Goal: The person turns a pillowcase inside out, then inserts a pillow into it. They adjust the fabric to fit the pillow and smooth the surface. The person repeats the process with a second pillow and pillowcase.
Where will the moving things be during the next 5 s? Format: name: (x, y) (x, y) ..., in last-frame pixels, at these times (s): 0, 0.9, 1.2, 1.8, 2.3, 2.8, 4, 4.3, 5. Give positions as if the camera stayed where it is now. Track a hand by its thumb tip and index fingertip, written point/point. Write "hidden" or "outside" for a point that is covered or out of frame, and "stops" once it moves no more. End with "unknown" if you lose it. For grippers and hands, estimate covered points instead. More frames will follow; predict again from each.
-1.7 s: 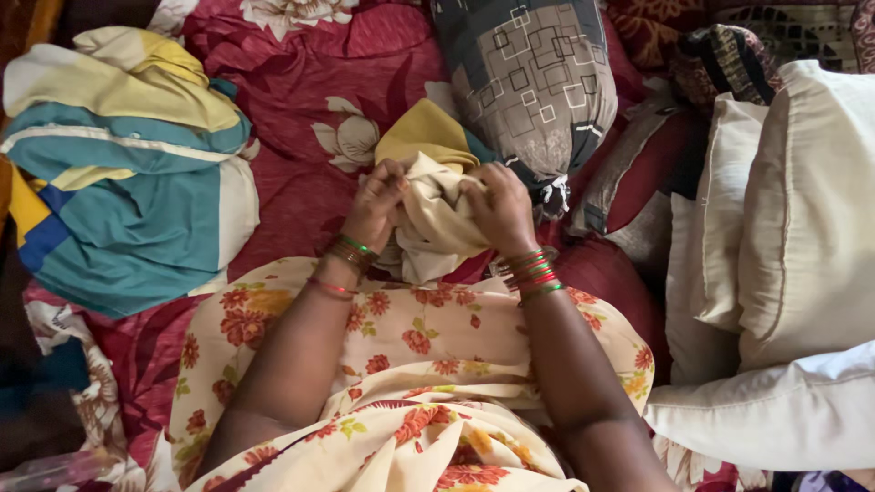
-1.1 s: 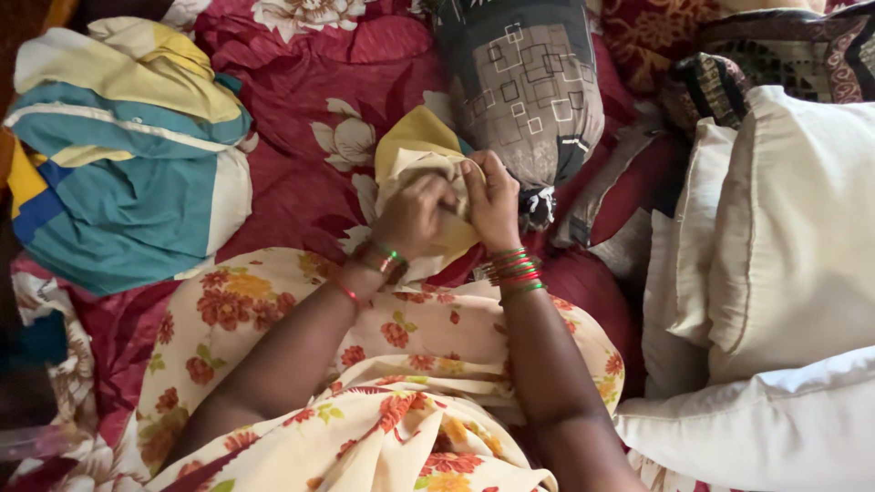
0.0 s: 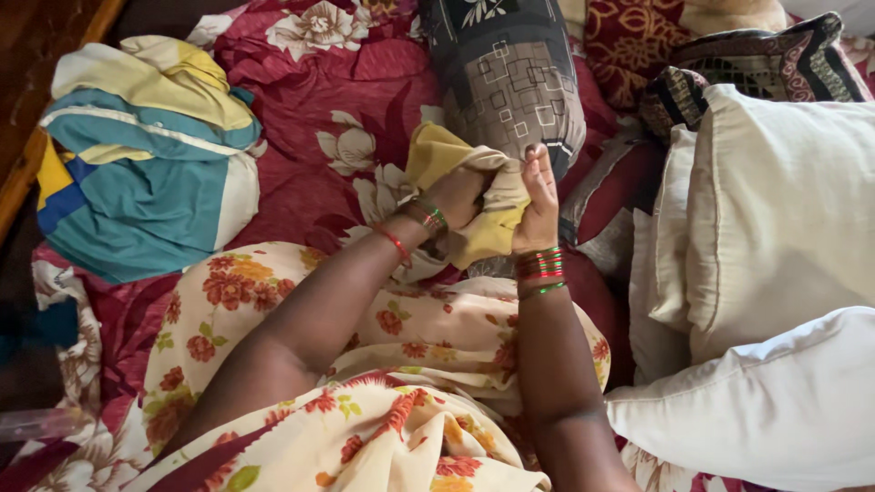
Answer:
yellow, teal and cream pillowcase: (472, 184) (414, 183) (405, 175) (408, 182) (376, 187) (379, 181) (441, 192) (453, 188) (384, 173)
left hand: (493, 203)/(505, 175) (339, 132)/(366, 123) (316, 136)/(346, 118) (470, 211)/(485, 204) (433, 201)/(430, 185) (428, 184)/(421, 159) (409, 175)/(414, 158) (340, 121)/(352, 129) (158, 47)/(194, 72)
right hand: (534, 159)/(534, 149) (446, 186)/(460, 155) (474, 167)/(474, 167) (494, 157)/(488, 170) (419, 208)/(420, 208) (454, 176)/(435, 180) (493, 167)/(502, 180) (573, 148)/(565, 159) (533, 168)/(535, 160)

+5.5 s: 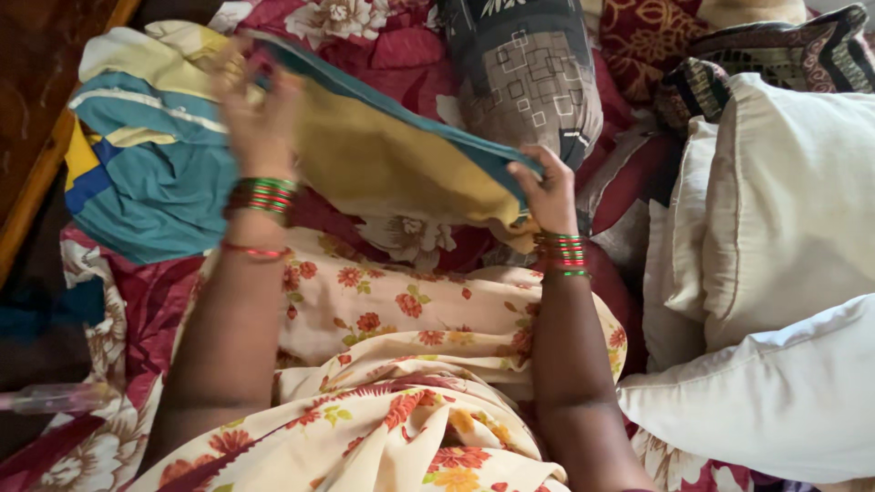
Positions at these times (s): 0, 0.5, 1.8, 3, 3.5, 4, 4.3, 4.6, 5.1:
yellow, teal and cream pillowcase: (396, 157) (427, 185) (458, 196) (424, 171) (423, 186) (407, 210) (411, 223) (397, 215) (426, 221)
left hand: (292, 75)/(242, 40) (446, 173)/(441, 162) (455, 212)/(464, 159) (390, 116)/(422, 120) (354, 106)/(378, 115) (323, 165)/(318, 133) (327, 173)/(337, 158) (316, 146)/(308, 129) (424, 175)/(421, 165)
right hand: (512, 167)/(517, 157) (506, 197)/(496, 144) (500, 177)/(486, 164) (463, 201)/(479, 159) (527, 174)/(520, 150) (498, 214)/(495, 178) (496, 234)/(485, 235) (483, 238)/(452, 203) (456, 169)/(447, 128)

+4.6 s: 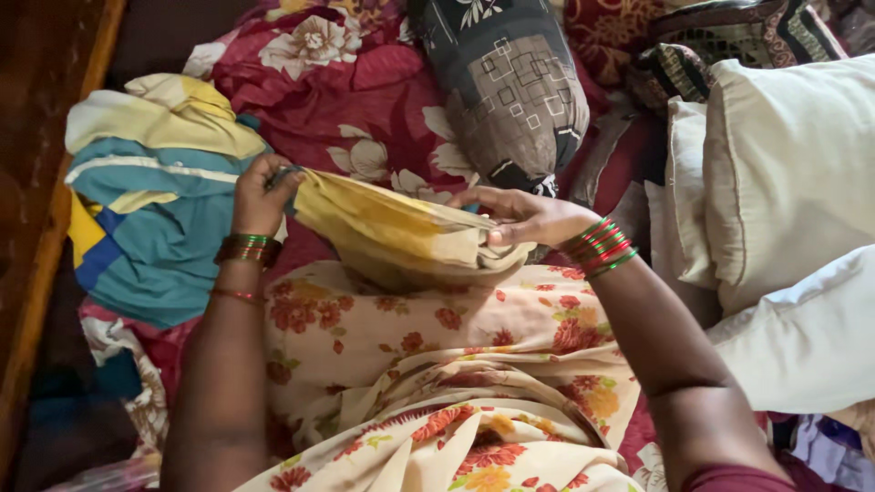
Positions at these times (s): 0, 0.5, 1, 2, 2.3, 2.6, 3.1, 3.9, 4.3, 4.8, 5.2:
yellow, teal and cream pillowcase: (396, 232) (419, 237) (407, 222) (418, 215) (415, 232) (411, 237) (438, 200) (371, 149) (369, 137) outside (344, 110)
left hand: (305, 177)/(294, 162) (417, 189)/(412, 180) (382, 157)/(378, 146) (391, 172)/(390, 135) (416, 164)/(415, 160) (414, 161)/(412, 161) (415, 207)/(411, 176) (228, 84)/(209, 76) (190, 10)/(198, 17) (146, 78)/(157, 80) (389, 248)/(391, 242)
right hand: (486, 242)/(449, 212) (447, 179)/(430, 140) (485, 168)/(468, 178) (479, 136)/(483, 146) (463, 157)/(459, 159) (446, 172)/(442, 158) (548, 88)/(550, 87) (632, 59)/(632, 47) (547, 28)/(534, 25) outside/(584, 12) (466, 222)/(465, 184)

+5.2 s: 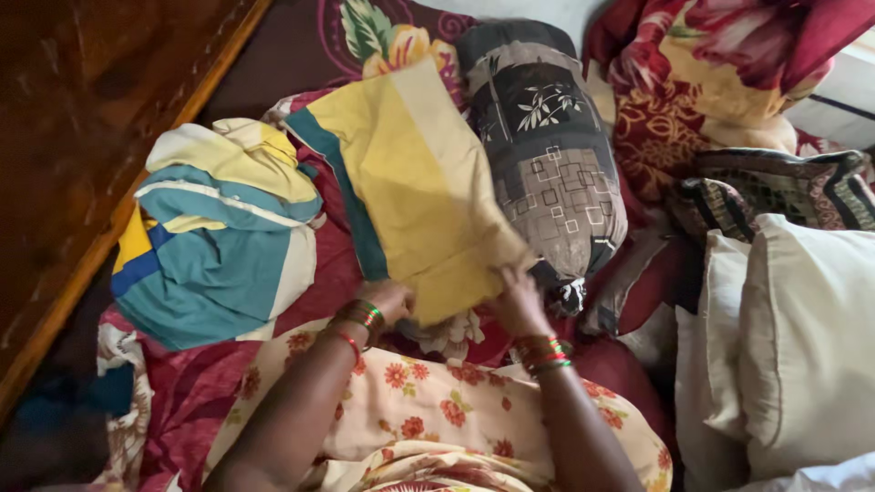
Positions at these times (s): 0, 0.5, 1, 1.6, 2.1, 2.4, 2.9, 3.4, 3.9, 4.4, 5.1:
yellow, teal and cream pillowcase: (407, 184) (410, 191) (363, 171) stops
white pillow: (827, 477) (827, 477) (827, 477) outside outside outside outside (575, 202) (507, 226) (525, 226) (528, 196)
left hand: (407, 314)/(409, 308) (393, 339)/(398, 316) (553, 327)/(561, 305) outside outside outside (654, 347)/(683, 273) (497, 237)/(495, 222) (441, 241)/(438, 236) (442, 222)/(442, 209) (458, 244)/(445, 210)
right hand: (486, 306)/(492, 270) (443, 342)/(438, 310) (582, 294)/(602, 255) outside outside outside outside (692, 207)/(757, 172) (580, 232)/(614, 215) (633, 221)/(651, 206) (656, 280)/(721, 230)

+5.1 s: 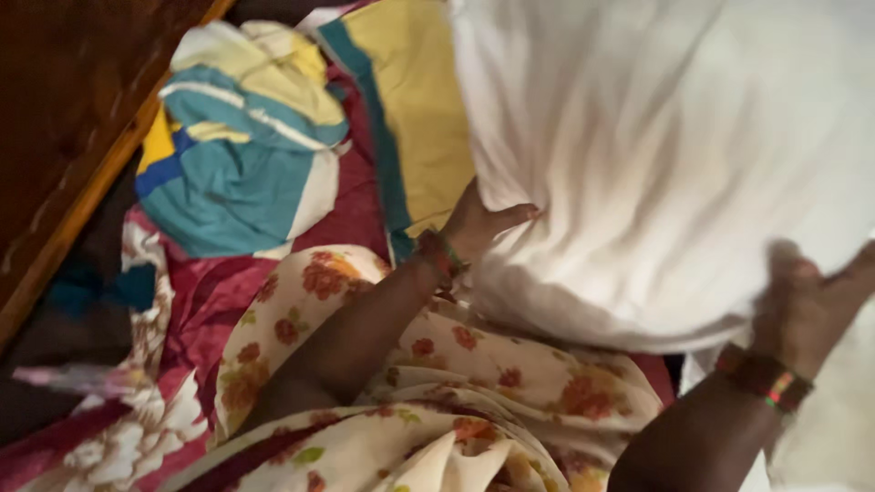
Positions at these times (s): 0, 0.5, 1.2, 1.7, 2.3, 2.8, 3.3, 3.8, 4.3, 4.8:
yellow, teal and cream pillowcase: (407, 116) (407, 116) (407, 116) (407, 116) (407, 116) (407, 116) (407, 116) (434, 92) (439, 96) (446, 82)
white pillow: (663, 157) (756, 159) (598, 321) (619, 334) (602, 317) (603, 311) (607, 332) (601, 330) (612, 340) (611, 328)
left hand: (540, 204)/(523, 166) (640, 220)/(647, 202) (488, 206)/(473, 183) (527, 199)/(524, 173) (434, 200)/(431, 203) (439, 205)/(434, 207) (442, 202)/(435, 202) (468, 184)/(461, 171) (463, 184)/(473, 175) (482, 142)/(477, 138)
right hand: (781, 265)/(863, 214) outside (596, 204)/(614, 166) (565, 217)/(598, 175) (594, 211)/(614, 172) (590, 201)/(610, 161) (577, 214)/(587, 182) (562, 223)/(563, 190) (568, 218)/(571, 186) (567, 221)/(578, 170)

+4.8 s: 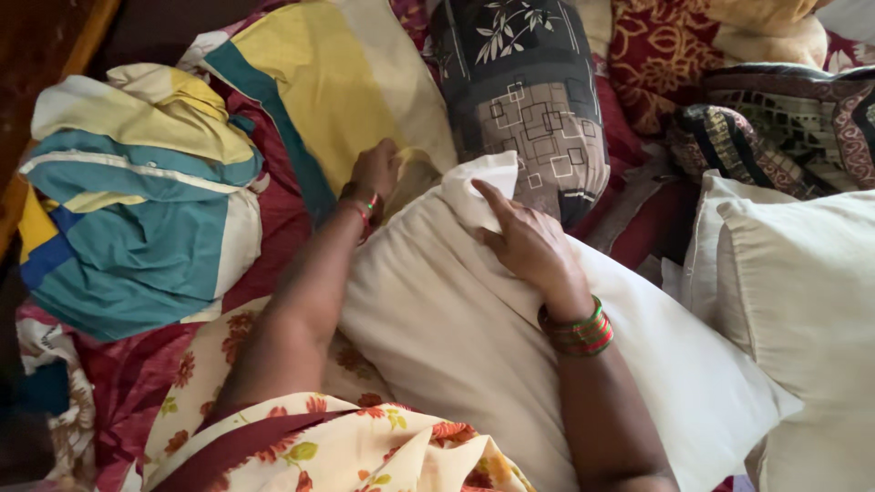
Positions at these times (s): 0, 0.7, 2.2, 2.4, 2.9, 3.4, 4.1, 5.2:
yellow, teal and cream pillowcase: (349, 102) (368, 220) hidden hidden (331, 228) (353, 202) (335, 241) (472, 221)
white pillow: (533, 335) (521, 331) (535, 320) (542, 327) (531, 332) (526, 331) (518, 343) (537, 312)
left hand: (401, 157)/(395, 153) (453, 197)/(457, 178) (433, 251)/(429, 241) (418, 228)/(420, 214) (384, 201)/(387, 196) (383, 204)/(388, 204) (423, 157)/(422, 146) (379, 186)/(374, 183)
right hand: (474, 232)/(477, 179) (476, 203)/(487, 186) (552, 178)/(561, 147) (533, 178)/(541, 146) (487, 200)/(517, 153) (465, 221)/(490, 189) (442, 249)/(440, 214) (604, 171)/(608, 176)

